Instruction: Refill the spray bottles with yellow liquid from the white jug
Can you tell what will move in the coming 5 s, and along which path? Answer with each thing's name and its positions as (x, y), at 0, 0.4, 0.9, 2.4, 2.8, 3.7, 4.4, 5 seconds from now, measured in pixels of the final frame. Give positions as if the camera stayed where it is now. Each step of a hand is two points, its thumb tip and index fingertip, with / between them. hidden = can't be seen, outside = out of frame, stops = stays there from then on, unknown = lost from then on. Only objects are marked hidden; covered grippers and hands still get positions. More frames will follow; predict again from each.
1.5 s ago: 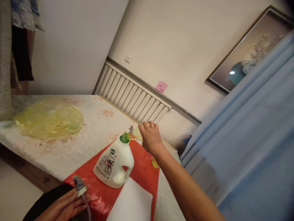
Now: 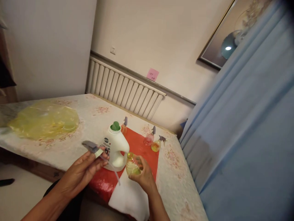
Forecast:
ribbed pale yellow spray bottle: (134, 166) (134, 183) (130, 184) (127, 197) (130, 194) (129, 198) (130, 200) (129, 202)
grey trigger spray head with tube: (92, 147) (98, 133) (117, 150) (129, 160) (130, 158) (132, 160) (136, 164) (132, 166)
left hand: (96, 152)/(102, 149) (111, 141)/(114, 138) (127, 158)/(130, 154) (136, 170)/(142, 168) (143, 170)/(143, 167) (143, 171)/(142, 164) (143, 172)/(143, 167) (144, 172)/(143, 166)
right hand: (130, 176)/(137, 156) (131, 196)/(138, 170) (127, 199)/(135, 171) (130, 210)/(131, 182) (130, 207)/(133, 178) (132, 210)/(132, 181) (133, 211)/(133, 183) (134, 211)/(133, 184)

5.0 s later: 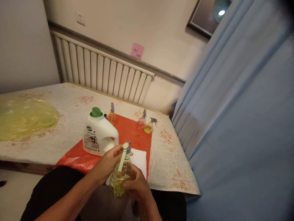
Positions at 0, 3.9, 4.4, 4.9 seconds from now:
ribbed pale yellow spray bottle: (120, 180) (117, 114) stops
grey trigger spray head with tube: (127, 150) (118, 104) stops
smooth yellow spray bottle: (148, 128) (148, 127) (154, 127) (142, 138)
grey trigger spray head with tube: (153, 120) (155, 121) (162, 122) (155, 129)
right hand: (122, 189)/(121, 166) (145, 127)/(150, 127) (151, 127)/(156, 127) (142, 140)/(147, 135)

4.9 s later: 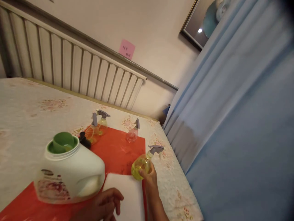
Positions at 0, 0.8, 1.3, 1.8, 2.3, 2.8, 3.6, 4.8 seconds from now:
smooth yellow spray bottle: (141, 167) outside outside outside outside outside outside outside
grey trigger spray head with tube: (156, 150) (131, 212) (131, 207) (136, 213) (134, 214) (134, 208) (130, 210) (120, 196)
left hand: (117, 202)/(121, 201) outside/(135, 220) outside outside outside outside outside/(135, 215) (132, 220)/(132, 212)
right hand: (140, 169)/(144, 157) outside unknown

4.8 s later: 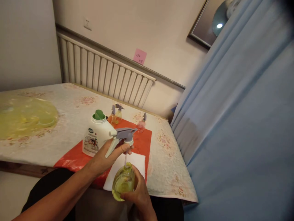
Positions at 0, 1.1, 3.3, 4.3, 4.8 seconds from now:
smooth yellow spray bottle: (124, 184) (127, 171) (111, 114) (108, 111) (105, 110)
grey trigger spray head with tube: (125, 135) (66, 145) (67, 166) hidden hidden
left hand: (130, 144)/(130, 145) (82, 149)/(83, 147) (72, 172)/(77, 167) unknown
right hand: (120, 199)/(127, 166) (124, 182)/(129, 157) (119, 118)/(111, 106) (116, 114)/(106, 104) (111, 112)/(101, 105)

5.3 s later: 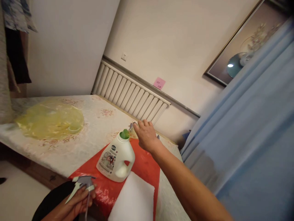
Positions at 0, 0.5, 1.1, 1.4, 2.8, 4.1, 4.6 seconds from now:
smooth yellow spray bottle: (135, 133) (142, 174) (144, 207) (145, 209) (143, 214) outside outside
grey trigger spray head with tube: hidden (98, 169) (128, 151) (128, 150) hidden (143, 188) (141, 180)
right hand: (141, 137)/(135, 126) (139, 185)/(145, 162) outside/(149, 189) outside/(150, 190) outside/(147, 192) outside/(142, 198) (155, 213)/(141, 205)

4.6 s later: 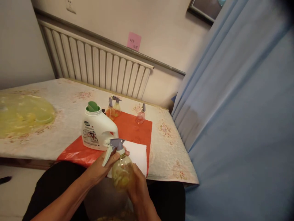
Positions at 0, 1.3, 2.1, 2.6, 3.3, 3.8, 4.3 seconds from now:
smooth yellow spray bottle: (123, 173) (122, 170) (120, 169) (120, 166) (119, 170) (121, 167) (121, 166)
grey trigger spray head with tube: (117, 144) (108, 144) (102, 146) (99, 146) (102, 147) (114, 141) (124, 139)
left hand: (120, 152)/(125, 151) (114, 152)/(118, 151) (110, 152)/(114, 148) (109, 150)/(111, 148) (109, 152)/(112, 151) (116, 169)/(122, 152) (124, 170)/(121, 151)
right hand: (135, 163)/(123, 162) (138, 162)/(118, 168) (127, 169)/(125, 164) (122, 172)/(130, 160) (123, 173)/(124, 166) (133, 166)/(121, 167) (124, 171)/(130, 157)

